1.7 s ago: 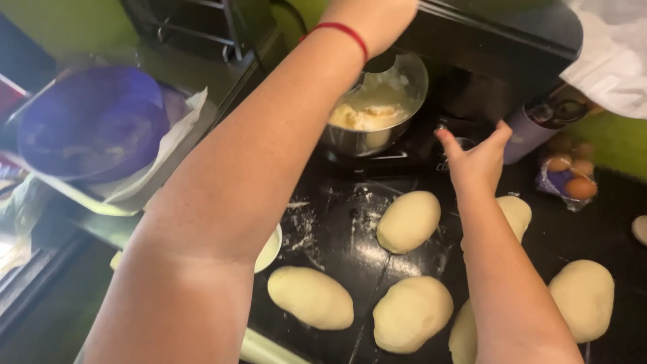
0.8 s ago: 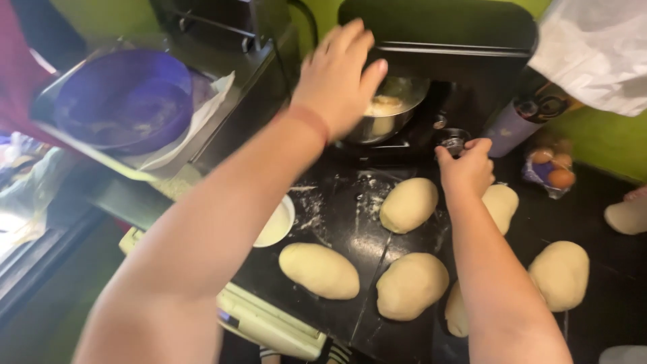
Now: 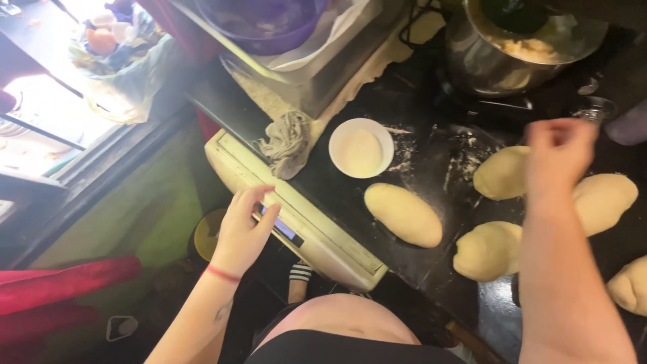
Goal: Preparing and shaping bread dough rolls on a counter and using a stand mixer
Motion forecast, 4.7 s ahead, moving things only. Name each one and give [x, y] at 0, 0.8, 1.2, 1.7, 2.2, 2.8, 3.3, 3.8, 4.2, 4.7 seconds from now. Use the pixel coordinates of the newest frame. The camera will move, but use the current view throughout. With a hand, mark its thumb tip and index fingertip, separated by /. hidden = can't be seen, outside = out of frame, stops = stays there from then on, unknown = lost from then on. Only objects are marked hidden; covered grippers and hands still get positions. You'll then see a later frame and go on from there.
small bowl of white powder: [361, 148] [364, 144] [525, 214] outside [618, 336] [621, 341] stops
left hand: [276, 206]/[274, 189] [286, 172]/[294, 152] [291, 172]/[290, 159] [286, 167]/[290, 157] [289, 170]/[292, 158] [287, 167]/[291, 157] stops
right hand: [536, 126]/[550, 129] [388, 157]/[388, 155] [547, 246]/[549, 233] outside outside [580, 360]/[590, 356] [473, 302]/[487, 296] [472, 298]/[482, 291] stops

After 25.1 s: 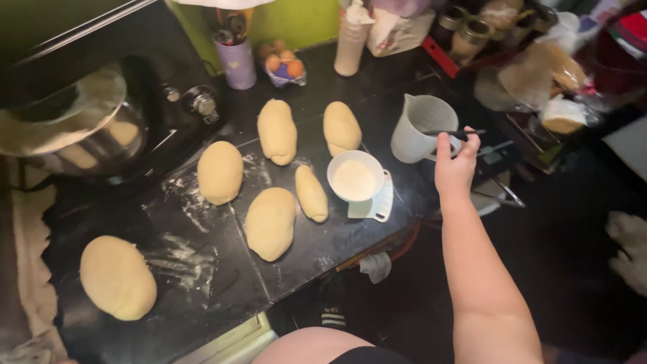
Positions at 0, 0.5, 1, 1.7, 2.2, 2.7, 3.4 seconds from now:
translucent measuring jug with black utensil: [423, 128] [421, 130] [325, 89] [131, 109] [130, 108] [133, 106] [136, 131]
right hand: [441, 136]/[466, 131] [454, 115]/[455, 123] [342, 46]/[329, 35] [77, 35]/[112, 37] [74, 30]/[94, 28] [79, 30]/[103, 34] [142, 72]/[156, 93]

